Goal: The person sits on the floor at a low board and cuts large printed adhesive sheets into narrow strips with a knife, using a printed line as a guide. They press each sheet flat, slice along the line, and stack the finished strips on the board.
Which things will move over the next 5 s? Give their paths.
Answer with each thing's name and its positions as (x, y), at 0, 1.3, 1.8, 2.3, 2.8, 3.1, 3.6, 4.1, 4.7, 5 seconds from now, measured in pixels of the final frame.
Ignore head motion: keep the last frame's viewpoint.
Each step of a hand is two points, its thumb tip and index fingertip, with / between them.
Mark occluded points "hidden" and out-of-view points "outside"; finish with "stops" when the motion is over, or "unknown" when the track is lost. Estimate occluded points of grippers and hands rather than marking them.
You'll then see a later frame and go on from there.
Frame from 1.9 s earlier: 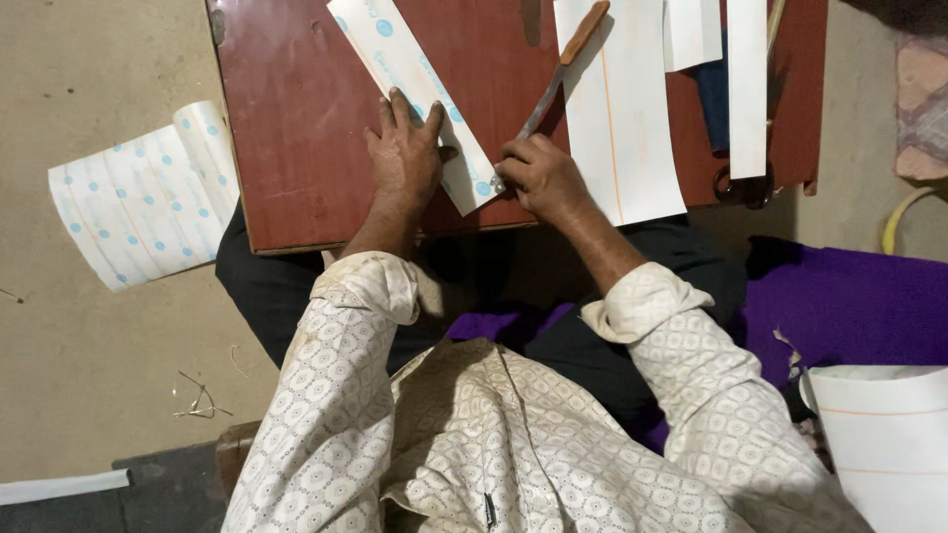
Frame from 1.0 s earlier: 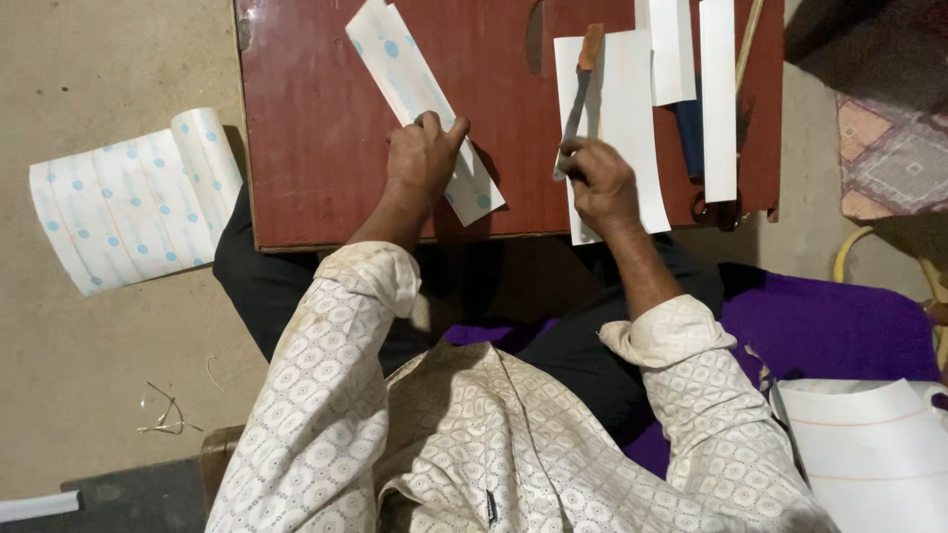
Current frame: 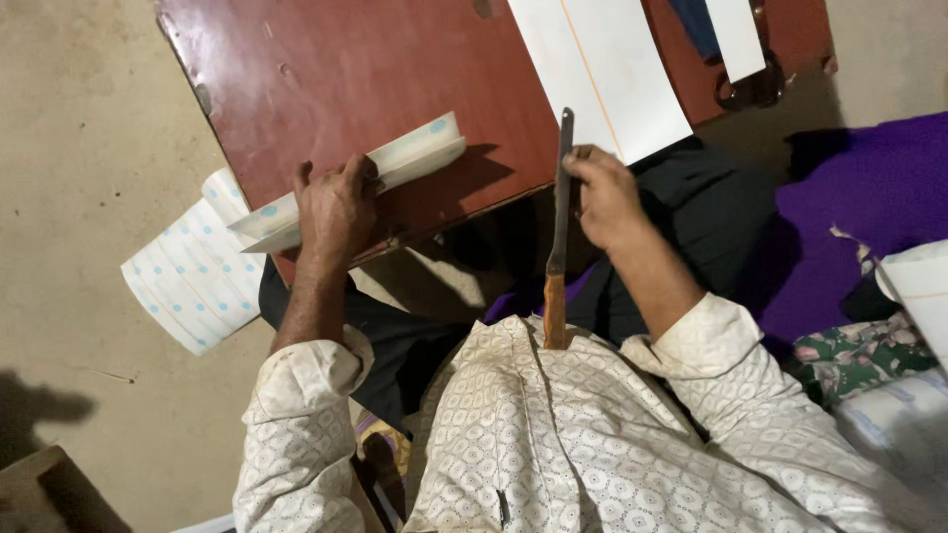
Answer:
knife with wooden handle: (560, 230) (584, 182) (580, 181) (540, 198) (565, 196) (510, 210) (571, 196) (441, 241) (529, 241) (558, 119)
folded blue-printed adhesive strips: (348, 182) (373, 181) (381, 179) (399, 177) (430, 177) (432, 175) (483, 165) (488, 165) (412, 98) (292, 82)
left hand: (371, 182)/(368, 175) (408, 192)/(418, 145) (453, 190)/(465, 156) (471, 186)/(482, 154) (457, 186)/(472, 158) (460, 183)/(476, 153) (453, 190)/(464, 163) (458, 190)/(473, 162) (410, 155)/(372, 91) (327, 128)/(245, 82)
right hand: (573, 156)/(569, 155) (599, 196)/(617, 193) (599, 202)/(619, 199) (539, 222)/(558, 220) (570, 216)/(592, 217) (506, 231)/(527, 232) (574, 213)/(597, 212) (448, 269)/(463, 267) (567, 258)/(583, 255) (588, 169)/(604, 169)

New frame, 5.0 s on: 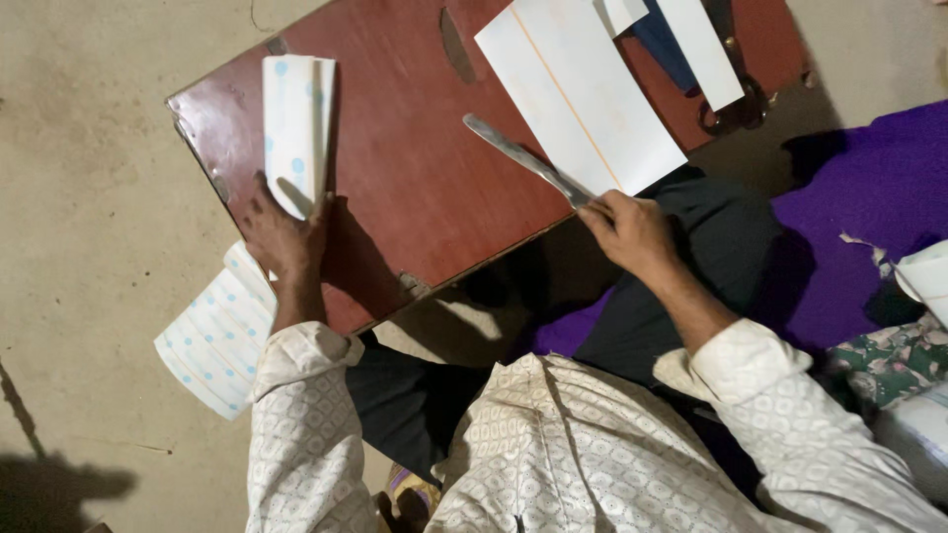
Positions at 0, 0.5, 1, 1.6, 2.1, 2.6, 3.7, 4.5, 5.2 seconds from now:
knife with wooden handle: (545, 173) (565, 98) stops
folded blue-printed adhesive strips: (298, 163) (282, 157) (278, 170) stops
wide adhesive sheet with orange lines: (578, 96) (578, 96) (584, 62) (452, 119) (441, 158) (428, 146) (436, 151) (431, 137) (428, 137)
left hand: (333, 200)/(256, 170) (316, 218)/(241, 200) (518, 227)/(493, 173) (486, 262)/(479, 245) (467, 236)/(432, 185) (427, 208)/(418, 163) (435, 182)/(398, 126) (425, 176)/(390, 111) (426, 178)/(363, 111)
right hand: (581, 211)/(597, 208) (578, 148)/(601, 120) (637, 98)/(647, 87) (511, 148)/(512, 135) (503, 163)/(502, 144) (431, 157)/(427, 103) (446, 204)/(421, 155) (427, 154)/(409, 140) (383, 86)/(366, 68)

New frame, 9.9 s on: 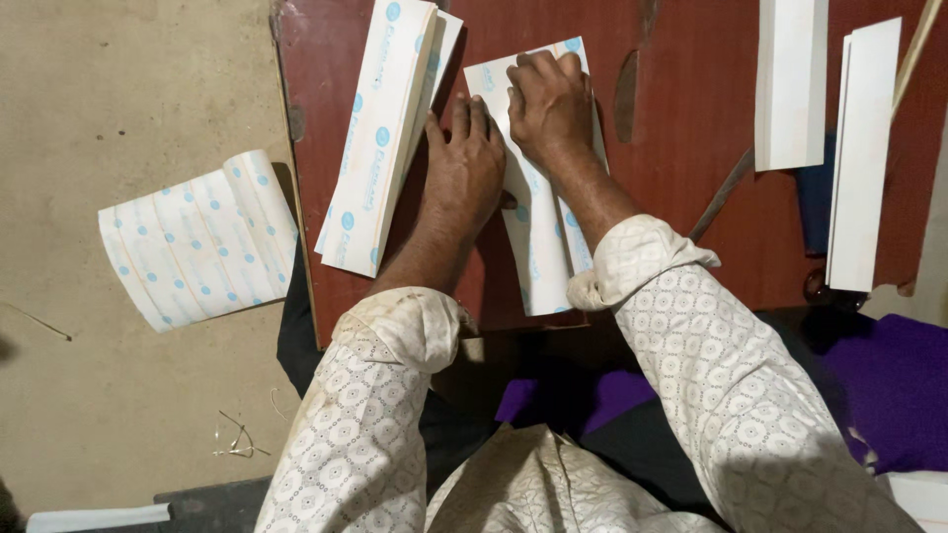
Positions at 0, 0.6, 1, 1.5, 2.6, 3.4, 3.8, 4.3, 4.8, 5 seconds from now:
knife with wooden handle: (714, 207) (714, 207) (714, 207) (690, 216) (660, 256) (643, 89) (608, 102) (639, 127) (658, 189) (677, 242)
wide adhesive sheet with orange lines: (541, 175) (557, 196) (555, 191) (537, 169) (536, 166) (540, 173) (541, 174) (537, 175) (547, 188) (549, 186)
left hand: (504, 200)/(485, 114) (501, 197)/(478, 136) (499, 182)/(482, 131) (501, 202)/(512, 119) (508, 207)/(518, 125) (504, 208)/(497, 135) (502, 203)/(505, 129) (501, 203)/(495, 123) stops
right hand: (512, 89)/(511, 71) (551, 236)/(554, 227) (584, 337)/(589, 328) (688, 174)/(727, 154) (568, 240)/(571, 230) (537, 88)/(545, 88) (535, 26)/(537, 27) (538, 132)/(537, 132) (568, 222)/(558, 223) (583, 278)/(574, 275)

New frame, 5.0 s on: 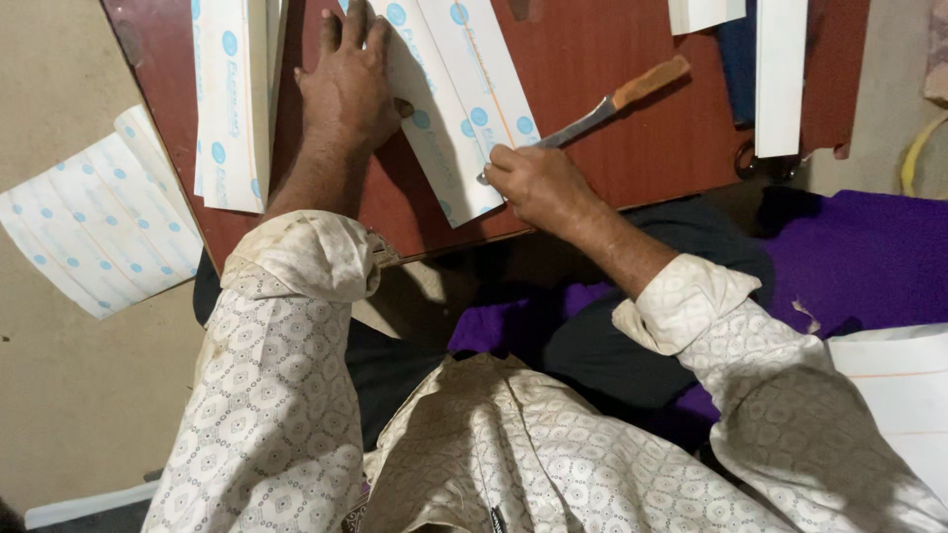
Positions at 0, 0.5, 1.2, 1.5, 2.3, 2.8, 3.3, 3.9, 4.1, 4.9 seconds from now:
knife with wooden handle: (585, 121) (607, 166) (564, 88) outside (606, 95) (609, 90) (615, 79) stops
wide adhesive sheet with orange lines: (455, 86) (446, 75) (434, 71) (445, 73) (455, 120) (453, 187) (454, 182) (446, 137) (456, 141) (439, 147)
left hand: (405, 113)/(379, 19) (404, 111)/(394, 16) (414, 118)/(403, 33) (402, 104)/(404, 35) (410, 141)/(436, 95) (407, 237)/(427, 206) (441, 271)/(477, 240) (396, 151)/(398, 135) (399, 129)/(401, 112) (443, 223)/(394, 117)
right hand: (502, 183)/(492, 181) (540, 227)/(526, 223) (478, 118)/(467, 114) outside (571, 188)/(561, 178) (542, 208)/(542, 186) (521, 224)/(512, 211) (522, 218)/(550, 165) (521, 203)/(553, 164) (505, 174)/(502, 151)

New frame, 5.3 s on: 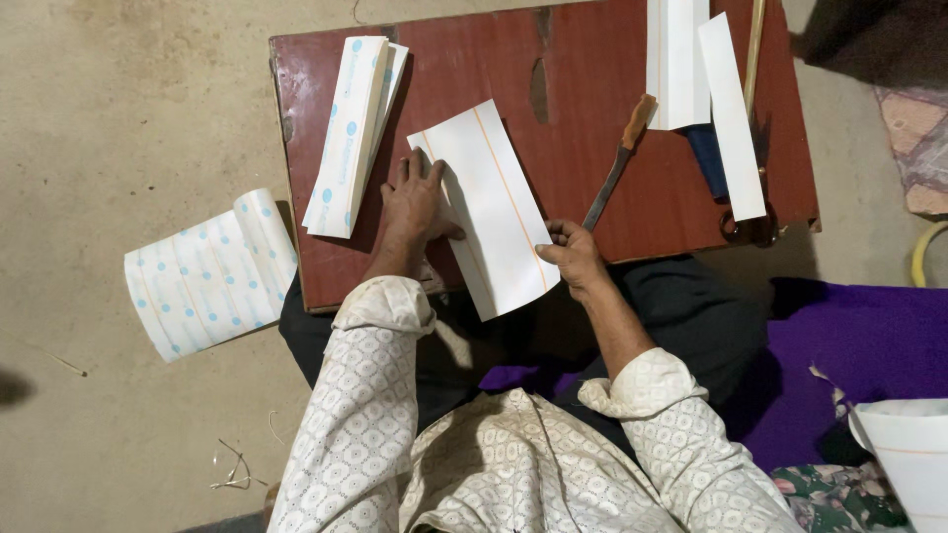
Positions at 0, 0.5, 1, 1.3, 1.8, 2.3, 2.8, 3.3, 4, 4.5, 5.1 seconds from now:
wide adhesive sheet with orange lines: (484, 207) (487, 203) (475, 188) (476, 185) (475, 192) (475, 194) (478, 181) stops
left hand: (459, 241)/(440, 162) (462, 227)/(437, 144) (472, 208)/(457, 168) (453, 189)/(447, 153) (460, 180)/(450, 150) (475, 196)/(449, 147) (471, 168)/(448, 122) (475, 180)/(449, 137) (470, 189)/(445, 143) stops
right hand: (537, 246)/(538, 227) (542, 243)/(544, 222) (514, 170)/(503, 155) (466, 194)/(465, 165) (477, 203)/(464, 182) (469, 140)/(464, 111) (470, 122)/(462, 95) (464, 131)/(461, 98) (461, 137)/(456, 105) stops

